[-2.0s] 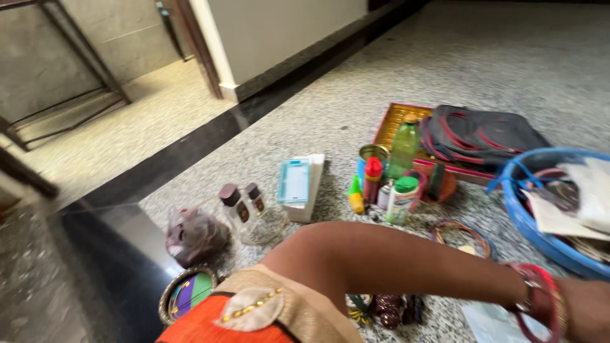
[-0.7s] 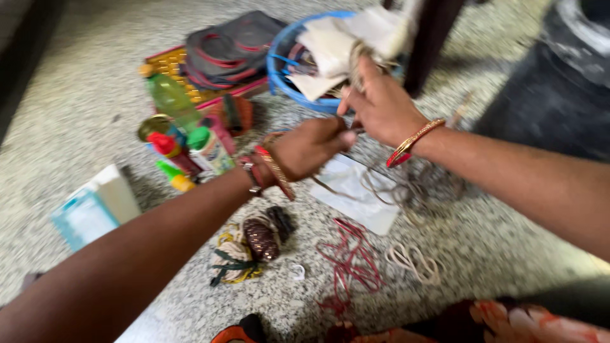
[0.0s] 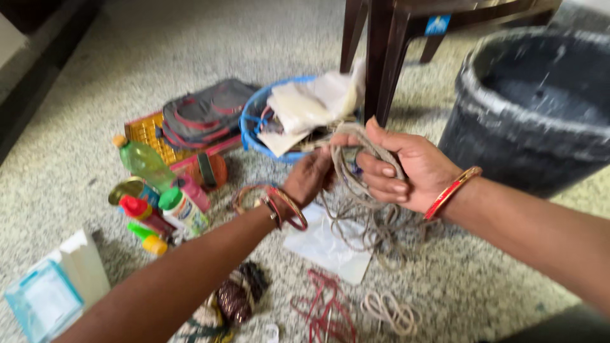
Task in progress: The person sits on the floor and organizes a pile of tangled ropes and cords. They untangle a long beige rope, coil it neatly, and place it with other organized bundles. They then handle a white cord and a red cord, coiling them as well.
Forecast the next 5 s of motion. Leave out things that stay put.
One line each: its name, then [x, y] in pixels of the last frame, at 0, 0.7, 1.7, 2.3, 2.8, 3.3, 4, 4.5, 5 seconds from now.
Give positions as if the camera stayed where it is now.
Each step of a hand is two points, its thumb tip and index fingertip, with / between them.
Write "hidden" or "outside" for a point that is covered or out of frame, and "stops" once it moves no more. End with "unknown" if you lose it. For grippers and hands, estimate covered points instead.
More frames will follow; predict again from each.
long beige rope: [370, 191] [370, 196] [359, 157] [348, 170] [347, 157] [372, 143] [357, 169] [356, 166] [349, 172]
left hand: [328, 147]/[340, 165] [325, 142]/[316, 156] [364, 177]/[376, 183] [302, 126]/[296, 134] [308, 137]/[319, 151] [354, 179]/[344, 192] [318, 129]/[322, 146] [336, 140]/[344, 137] [323, 125]/[330, 136]
right hand: [374, 119]/[338, 146] [347, 144]/[340, 164] [336, 108]/[337, 85] [338, 128]/[313, 159] [343, 103]/[308, 111] [339, 126]/[354, 98] [364, 115]/[329, 155] [377, 97]/[344, 147] [355, 130]/[341, 143]

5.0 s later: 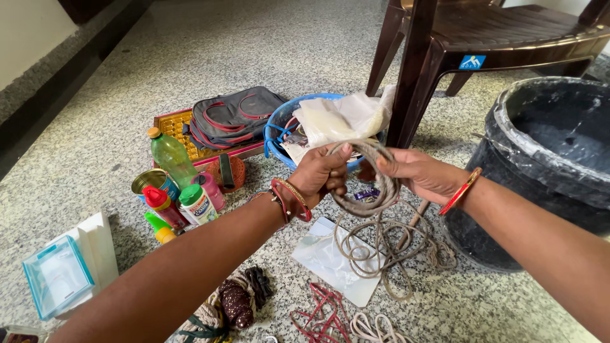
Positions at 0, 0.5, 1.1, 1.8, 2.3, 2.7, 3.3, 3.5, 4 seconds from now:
long beige rope: [370, 195] [375, 218] [360, 201] [359, 208] [354, 201] [374, 186] [360, 187] [347, 212] [361, 203]
left hand: [350, 146]/[355, 158] [369, 156]/[368, 178] [328, 121]/[343, 161] [359, 141]/[348, 172] [350, 141]/[347, 169] [350, 155]/[365, 164] [349, 141]/[350, 155] [359, 177]/[346, 188] [358, 180]/[355, 181]
right hand: [381, 156]/[365, 166] [376, 133]/[385, 174] [380, 129]/[376, 170] [387, 128]/[378, 171] [389, 137]/[369, 174] [431, 121]/[404, 160] [363, 156]/[366, 156] [365, 192]/[363, 142] [372, 172]/[364, 159]

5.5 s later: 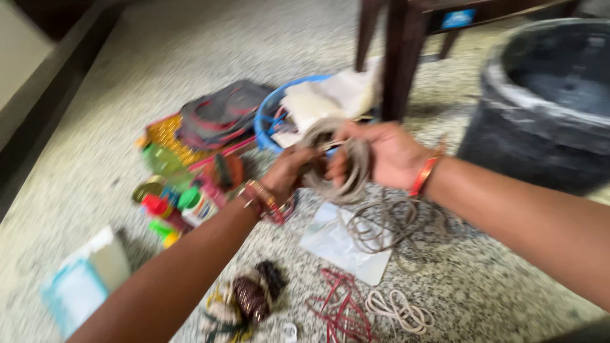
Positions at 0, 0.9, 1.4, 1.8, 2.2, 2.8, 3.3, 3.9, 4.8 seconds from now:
long beige rope: [341, 171] [344, 186] [330, 197] [346, 123] [429, 98] [372, 169] [410, 98] [461, 101] [369, 196]
left hand: [320, 149]/[326, 153] [320, 209]/[319, 208] [284, 157]/[285, 170] [337, 165]/[347, 178] [375, 185]/[368, 187] [328, 116]/[322, 140] [399, 199]/[394, 182] [380, 198]/[376, 199] [373, 187]/[372, 170]
right hand: [354, 128]/[343, 144] [321, 142]/[320, 154] [330, 140]/[331, 185] [383, 56]/[348, 90] [424, 53]/[424, 63] [384, 103]/[357, 146] [461, 30]/[426, 52] [452, 53]/[459, 54] [389, 135]/[377, 182]

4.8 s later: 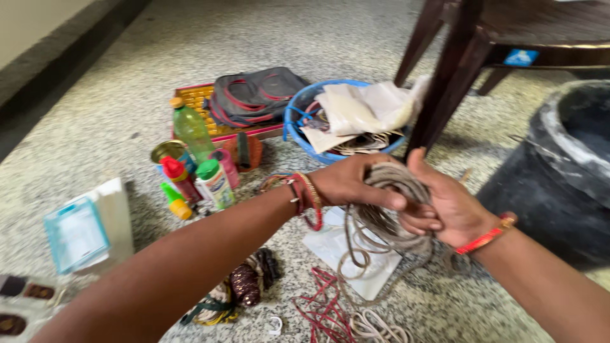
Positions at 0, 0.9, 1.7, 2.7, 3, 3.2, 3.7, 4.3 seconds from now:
long beige rope: [389, 210] [385, 219] [416, 165] [466, 150] [423, 169] [405, 182] [403, 202] [404, 194]
left hand: [395, 202]/[395, 186] [383, 156]/[357, 180] [361, 194]/[375, 189] [400, 224]/[410, 215] [408, 170]/[395, 166] [404, 160]/[368, 146] [381, 141]/[375, 137] [376, 148]/[357, 156]
right hand: [421, 155]/[399, 198] [404, 175]/[400, 189] [440, 140]/[427, 139] [496, 109]/[488, 124] [431, 141]/[415, 148] [417, 145]/[400, 166] [432, 140]/[411, 183] [446, 132]/[417, 178]

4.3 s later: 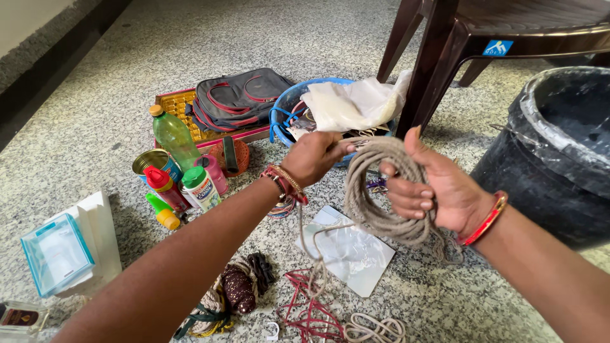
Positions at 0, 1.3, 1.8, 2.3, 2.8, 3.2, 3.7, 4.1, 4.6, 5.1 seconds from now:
long beige rope: [383, 192] [390, 198] [367, 196] [431, 137] [412, 145] [389, 183] [400, 159] [382, 161] [400, 183] [388, 194]
left hand: [354, 147]/[337, 157] [385, 180]/[373, 162] [342, 144]/[341, 151] [381, 198]/[384, 208] [375, 187]/[375, 181] [367, 183]/[368, 164] [340, 154]/[329, 149] [340, 120]/[347, 132] [306, 143]/[292, 120] [370, 153]/[357, 148]
right hand: [418, 130]/[393, 176] [387, 156]/[379, 180] [374, 166]/[360, 179] [462, 92]/[453, 109] [387, 162]/[410, 136] [377, 168]/[372, 176] [377, 171]/[380, 146] [365, 186]/[375, 166] [400, 170]/[406, 176] [394, 167]/[399, 179]

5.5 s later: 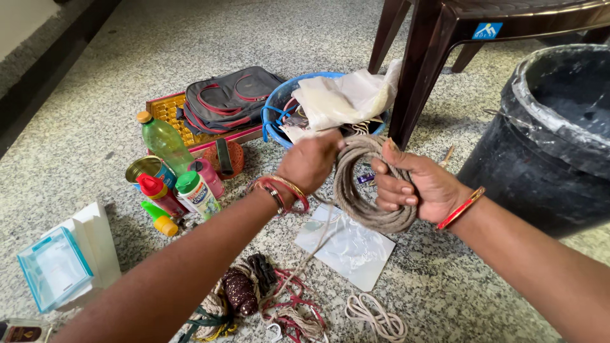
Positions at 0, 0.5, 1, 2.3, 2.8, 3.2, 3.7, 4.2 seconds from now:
long beige rope: [372, 185] [390, 158] [395, 192] [419, 144] [402, 163] [370, 218] [365, 218] [367, 205]
left hand: [341, 149]/[336, 149] [359, 220]/[358, 211] [374, 175]/[360, 172] [375, 218]/[378, 220] [380, 203]/[367, 212] [361, 198]/[349, 193] [359, 178]/[345, 190] [362, 166]/[354, 146]
right hand: [391, 143]/[386, 172] [435, 110]/[414, 132] [391, 153]/[377, 180] [456, 96]/[427, 107] [398, 139]/[390, 138] [366, 177]/[364, 207] [377, 162]/[361, 204] [377, 162]/[359, 180]

